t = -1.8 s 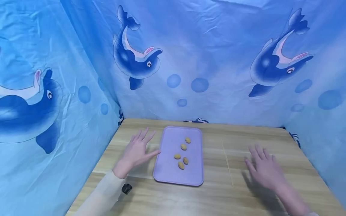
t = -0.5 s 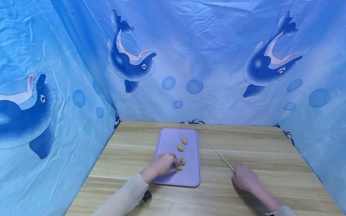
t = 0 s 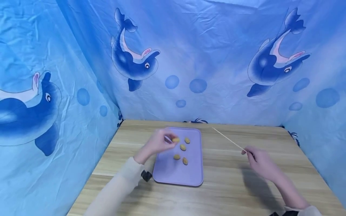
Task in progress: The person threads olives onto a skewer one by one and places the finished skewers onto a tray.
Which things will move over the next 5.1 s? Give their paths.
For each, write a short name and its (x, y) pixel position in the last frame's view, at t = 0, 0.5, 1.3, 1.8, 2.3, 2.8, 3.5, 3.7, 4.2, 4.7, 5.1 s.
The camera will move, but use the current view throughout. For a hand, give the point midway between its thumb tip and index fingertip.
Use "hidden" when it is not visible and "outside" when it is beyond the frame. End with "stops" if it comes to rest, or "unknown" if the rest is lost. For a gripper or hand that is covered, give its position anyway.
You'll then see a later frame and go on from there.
thin wooden skewer: (234, 143) (214, 134) (208, 133) (207, 133) (205, 134) (204, 134) (202, 134) (201, 134) (200, 133) stops
yellow-green olive: (176, 140) (178, 124) (179, 125) (179, 126) (181, 127) (182, 128) (183, 129) (183, 129) (184, 128) (185, 128) (180, 124)
left hand: (175, 144) (176, 125) (176, 126) (177, 126) (179, 127) (180, 128) (181, 129) (181, 129) (183, 129) (183, 129) (178, 125)
right hand: (242, 154) (232, 139) (223, 139) (223, 139) (220, 141) (219, 141) (217, 141) (216, 141) (214, 141) (213, 141) (217, 144)

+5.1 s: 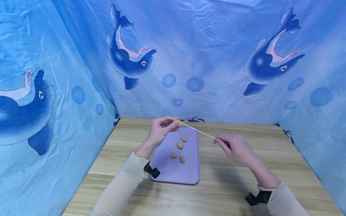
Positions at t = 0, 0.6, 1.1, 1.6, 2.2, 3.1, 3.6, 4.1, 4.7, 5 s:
thin wooden skewer: (196, 130) (195, 130) (193, 130) (192, 130) (191, 129) (189, 129) (188, 129) (187, 129) (185, 128) (184, 128)
yellow-green olive: (177, 122) (177, 125) (179, 125) (180, 126) (181, 127) (183, 128) stops
left hand: (175, 123) (174, 125) (176, 126) (177, 127) (180, 127) (182, 129) stops
right hand: (213, 143) (212, 143) (210, 143) (208, 142) (207, 143) (204, 142) (203, 142) (202, 142) (199, 141) (198, 141)

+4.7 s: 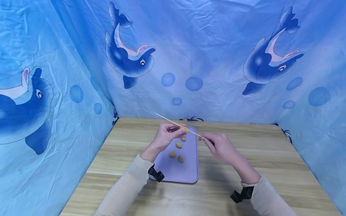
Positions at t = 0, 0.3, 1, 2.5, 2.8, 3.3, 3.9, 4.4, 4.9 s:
thin wooden skewer: (184, 128) (183, 127) (182, 127) (182, 127) (181, 126) (181, 126) (180, 126) (195, 126) (202, 133)
yellow-green olive: (184, 129) (184, 129) (185, 129) (189, 132) (190, 133) (191, 133) (192, 133) (208, 133) (214, 138)
yellow-green olive: (172, 154) (172, 154) (172, 154) (172, 154) (172, 154) (172, 154) (172, 154) (172, 153) (170, 136)
left hand: (182, 130) (182, 130) (183, 130) (188, 133) (189, 133) (189, 134) (191, 134) (173, 154) (170, 138)
right hand: (198, 141) (197, 140) (196, 140) (196, 140) (196, 140) (195, 139) (196, 139) (212, 138) (218, 144)

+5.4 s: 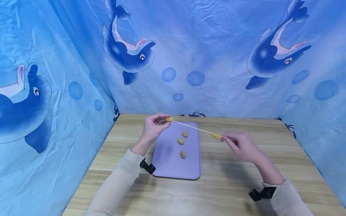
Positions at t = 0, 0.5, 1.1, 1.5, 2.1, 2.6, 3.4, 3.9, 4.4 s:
thin wooden skewer: (203, 131) (203, 130) (203, 131) (203, 130) (203, 130) (201, 131) (199, 131) (198, 130) (196, 131)
yellow-green olive: (216, 136) (217, 136) (217, 136) (217, 136) (216, 136) (216, 137) (212, 138) (211, 138) (209, 137)
right hand: (221, 141) (222, 141) (222, 141) (222, 142) (221, 142) (220, 143) (216, 144) (214, 144) (211, 143)

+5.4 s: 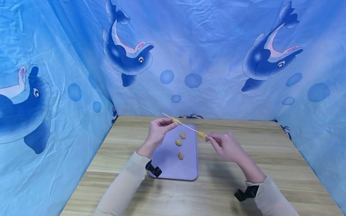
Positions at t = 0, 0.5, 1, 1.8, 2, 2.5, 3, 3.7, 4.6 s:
thin wooden skewer: (190, 128) (189, 127) (188, 127) (186, 125) (186, 124) (186, 125) (185, 126) (185, 127) (185, 123)
yellow-green olive: (202, 135) (200, 134) (199, 133) (197, 131) (197, 131) (197, 132) (195, 133) (194, 133) (195, 129)
yellow-green olive: (175, 121) (177, 121) (177, 122) (178, 122) (179, 121) (180, 122) (182, 125) stops
left hand: (172, 123) (173, 123) (174, 124) (175, 124) (175, 123) (178, 124) (179, 127) stops
right hand: (205, 141) (203, 141) (201, 140) (200, 138) (199, 137) (199, 138) (197, 139) (196, 139) (199, 134)

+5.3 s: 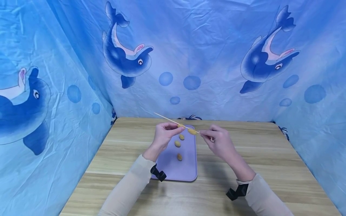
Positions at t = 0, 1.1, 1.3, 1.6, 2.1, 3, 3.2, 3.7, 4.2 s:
thin wooden skewer: (183, 126) (196, 128) (198, 128) (201, 131) stops
yellow-green olive: (192, 131) (206, 131) (208, 131) (212, 134) (215, 132) (214, 133) (214, 133) (212, 138) (215, 137)
yellow-green olive: (181, 127) (195, 127) (197, 126) (201, 130) (203, 127) (202, 128) (202, 129) (200, 133) (203, 131)
yellow-green olive: (177, 144) (177, 144) (178, 145) (177, 133) (169, 116) stops
left hand: (179, 128) (176, 144) (177, 146) (175, 135) (165, 118) (163, 117) (163, 118) (164, 119) (161, 116)
right hand: (198, 135) (211, 137) (214, 137) (218, 139) (220, 139) (219, 139) (219, 139) (220, 141) (222, 141)

